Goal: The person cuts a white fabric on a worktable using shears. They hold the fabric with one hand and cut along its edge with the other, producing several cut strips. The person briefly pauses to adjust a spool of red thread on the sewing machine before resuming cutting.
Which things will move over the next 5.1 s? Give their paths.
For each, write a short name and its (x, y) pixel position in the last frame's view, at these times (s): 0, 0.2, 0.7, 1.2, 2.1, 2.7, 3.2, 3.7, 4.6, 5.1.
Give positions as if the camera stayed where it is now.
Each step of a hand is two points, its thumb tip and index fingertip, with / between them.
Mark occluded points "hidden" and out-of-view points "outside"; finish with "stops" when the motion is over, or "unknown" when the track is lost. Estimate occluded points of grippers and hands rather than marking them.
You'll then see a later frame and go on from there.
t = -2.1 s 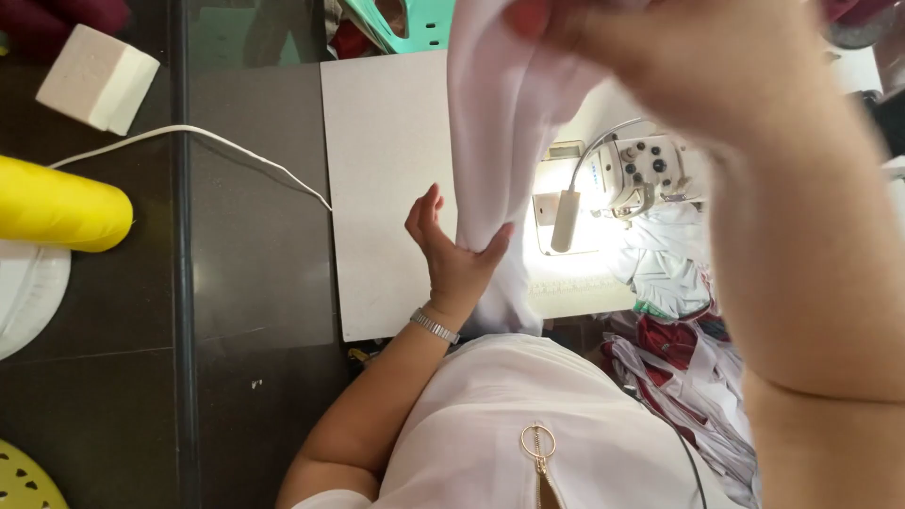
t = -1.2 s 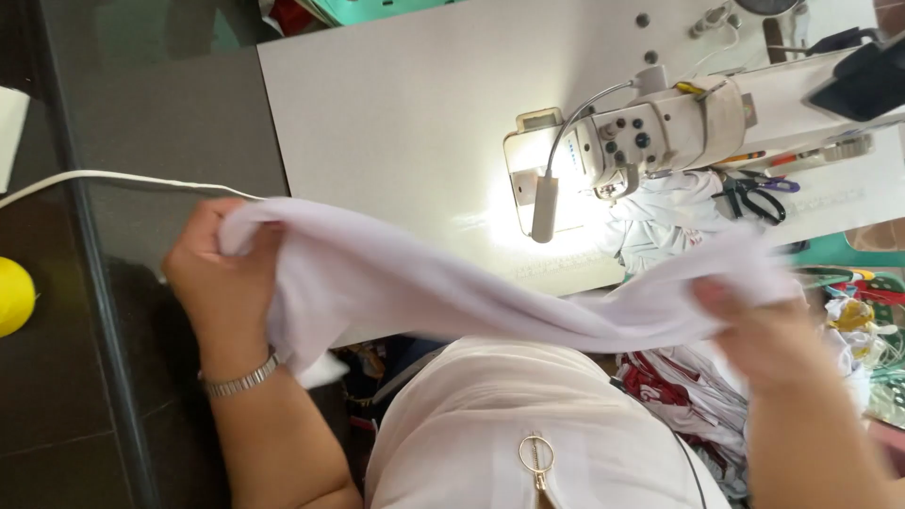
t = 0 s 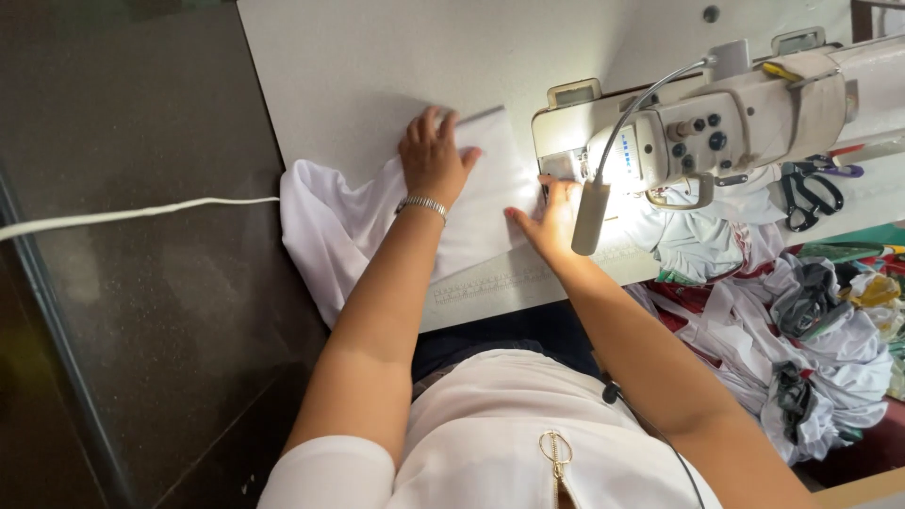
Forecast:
large black shears: (806, 192) (806, 192) (806, 192) (806, 192) (806, 192) (803, 180) (836, 326) (590, 305) (523, 290) (524, 287)
left hand: (471, 151)/(450, 120) (474, 148)/(471, 141) (472, 142)/(471, 132) (490, 243)/(482, 193) (531, 262)/(525, 232) (514, 220)/(509, 238) (487, 217)/(478, 189) (507, 230)/(495, 186) (496, 226)/(485, 184) (493, 225)/(485, 184)
right hand: (511, 208)/(537, 185) (507, 204)/(536, 170) (527, 230)/(532, 226) (589, 240)/(605, 229) (797, 242)/(814, 229) (819, 223)/(818, 183) (847, 358)/(828, 357) (594, 340)/(583, 342) (521, 326)/(536, 339) (520, 322)/(535, 340)

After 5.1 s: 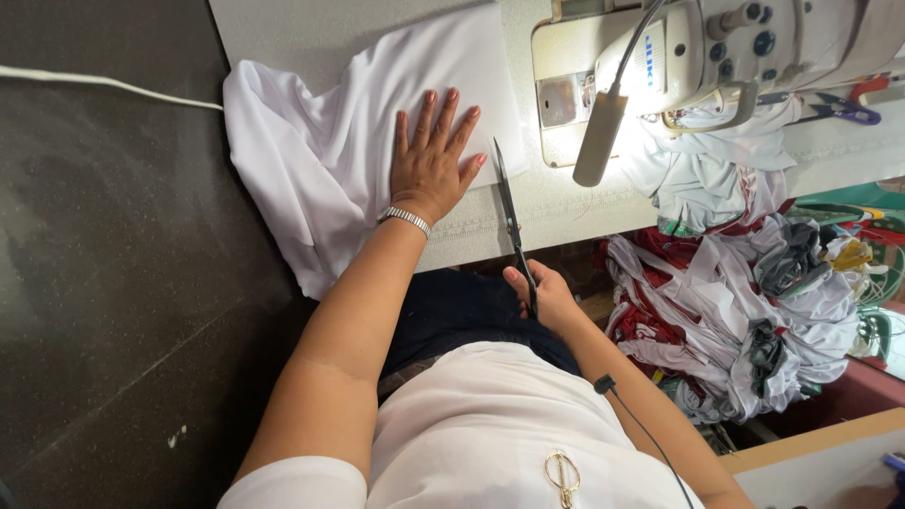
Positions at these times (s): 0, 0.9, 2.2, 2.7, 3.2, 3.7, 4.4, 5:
white fabric: (361, 141) (365, 148) (371, 154) (374, 160) (371, 152) (370, 154) (364, 152) (356, 137)
large black shears: (513, 230) (511, 222) (514, 206) (512, 184) (510, 168) (506, 154) (507, 131) (551, 242)
left hand: (483, 159)/(476, 110) (484, 172)/(467, 119) (487, 162)/(474, 107) (494, 165)/(475, 111) (487, 135)/(479, 76) (488, 136)/(477, 76) (484, 126)/(469, 67) (456, 152)/(440, 104)
right hand: (506, 270)/(521, 290) (499, 257)/(511, 277) (508, 256)/(514, 269) (497, 220)/(512, 246) (494, 211)/(506, 231) (509, 219)/(516, 223) (507, 177)/(521, 190) (553, 283)/(552, 296)

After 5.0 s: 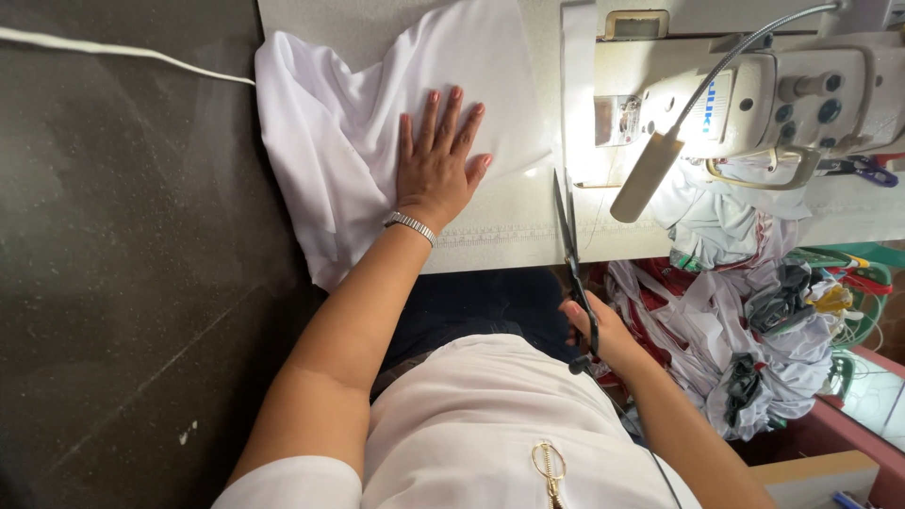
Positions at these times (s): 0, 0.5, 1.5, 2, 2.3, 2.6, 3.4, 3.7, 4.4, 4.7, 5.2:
white fabric: (389, 127) (389, 127) (392, 129) (392, 127) (392, 130) (400, 136) (403, 140) (403, 139) (405, 145) stops
large black shears: (571, 262) (530, 234) (532, 234) (532, 234) (532, 232) (531, 216) (533, 203) (534, 203) (532, 177) (534, 178) (532, 147)
left hand: (488, 157)/(480, 106) (499, 175)/(488, 109) (506, 188)/(490, 109) (505, 186)/(489, 110) (503, 180)/(490, 113) (506, 190)/(494, 124) (511, 169)/(504, 109) stops
right hand: (567, 302)/(560, 312) (523, 278)/(533, 291) (518, 277)/(520, 287) (519, 275)/(520, 285) (521, 276)/(522, 285) (516, 257)/(524, 276) (514, 244)/(526, 265) (523, 254)/(531, 267) (512, 217)/(543, 245) (524, 228)/(533, 243) (510, 187)/(527, 216)

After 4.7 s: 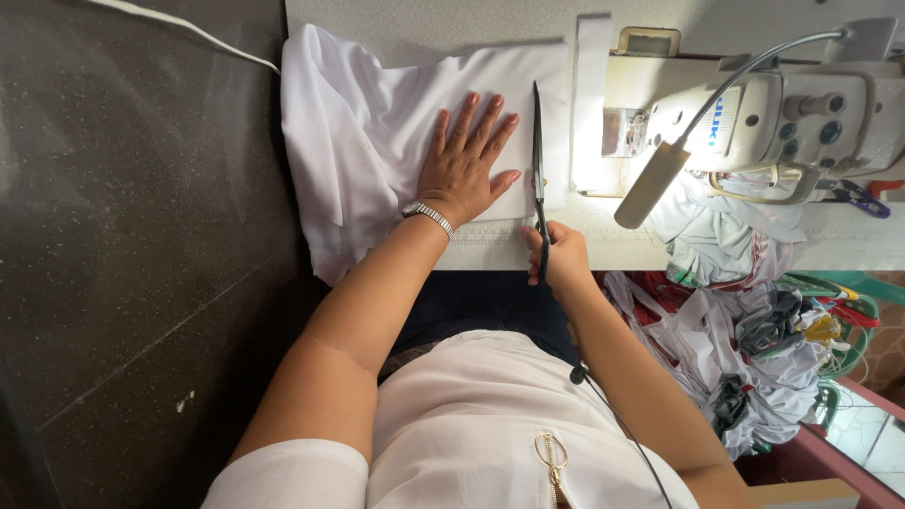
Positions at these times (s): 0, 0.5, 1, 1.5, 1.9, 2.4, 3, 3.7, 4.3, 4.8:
white fabric: (417, 141) (416, 145) (412, 146) (411, 145) (405, 129) (407, 108) (414, 119) (414, 105) (401, 104) (424, 119)
large black shears: (539, 184) (539, 154) (540, 132) (549, 131) (550, 193) (566, 189) (586, 247) (507, 89) (472, 69) (524, 240)
left hand: (518, 174)/(515, 115) (516, 174)/(515, 116) (514, 174)/(514, 116) (518, 172)/(515, 114) (516, 112)/(516, 54) (482, 146)/(473, 90) (554, 125)/(560, 61) (476, 121)/(453, 76) (465, 141)/(452, 85) (520, 143)/(528, 82)
right hand: (526, 232)/(534, 247) (515, 191)/(529, 221) (519, 170)/(529, 200) (532, 170)/(543, 194) (534, 217)/(545, 240) (547, 221)/(551, 246) (559, 292)/(568, 309) (503, 159)/(545, 125) (484, 138)/(513, 103) (529, 306)/(544, 279)

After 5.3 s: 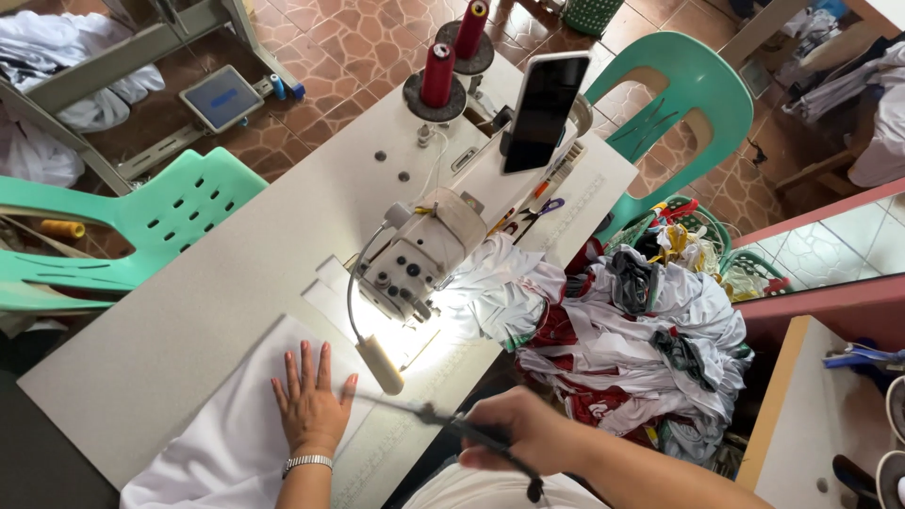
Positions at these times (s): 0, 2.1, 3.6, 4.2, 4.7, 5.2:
white fabric: (254, 431) (272, 410) (249, 443) stops
large black shears: (438, 417) outside (405, 434) (400, 426) (404, 423) (378, 418)
left hand: (353, 379)/(324, 345) (272, 429)/(240, 423) (328, 395)/(285, 369) (330, 396)/(285, 370) (324, 394)/(286, 370) (320, 396)/(287, 370)
right hand: (465, 459)/(476, 449) (707, 17)/(707, 44) (430, 469)/(449, 468) (416, 460)/(435, 461) (419, 460)/(436, 464) (391, 455)/(414, 459)

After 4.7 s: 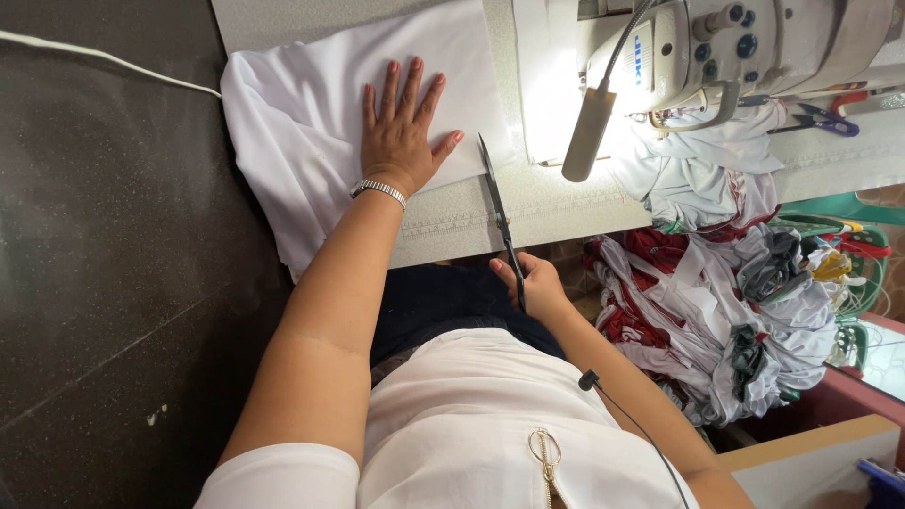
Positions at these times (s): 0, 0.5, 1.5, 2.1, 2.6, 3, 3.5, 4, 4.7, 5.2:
white fabric: (356, 127) (357, 122) (351, 123) (353, 122) (357, 127) (355, 127) (354, 129) (371, 110) (344, 120) (344, 127)
large black shears: (502, 222) (493, 198) (484, 163) (487, 159) (480, 125) (481, 123) (474, 91) (529, 74) (531, 217) (482, 227)
white fabric strip: (564, 71) (564, 71) (564, 71) (564, 71) (564, 71) (564, 71) (564, 71) (585, 31) stops
white fabric strip: (536, 76) (536, 76) (536, 76) (536, 76) (536, 76) (536, 76) (536, 76) (558, 35) stops
white fabric strip: hidden hidden hidden hidden hidden hidden (483, 62) (518, 40) (529, 62) (529, 62)
left hand: (459, 133)/(440, 74) (456, 130)/(442, 75) (457, 131)/(441, 74) (456, 132)/(441, 73) (458, 133)/(442, 76) (456, 133)/(442, 77) (456, 133)/(442, 76) (477, 83)/(467, 29) (438, 133)/(417, 80) (447, 144)/(418, 87)
right hand: (494, 263)/(502, 277) (485, 241)/(494, 259) (471, 203)/(489, 227) (484, 209)/(496, 223) (464, 166)/(483, 193) (472, 169)/(484, 188) (459, 134)/(480, 162) (511, 129)/(524, 155) (535, 261)/(545, 279) (483, 266)/(496, 281)

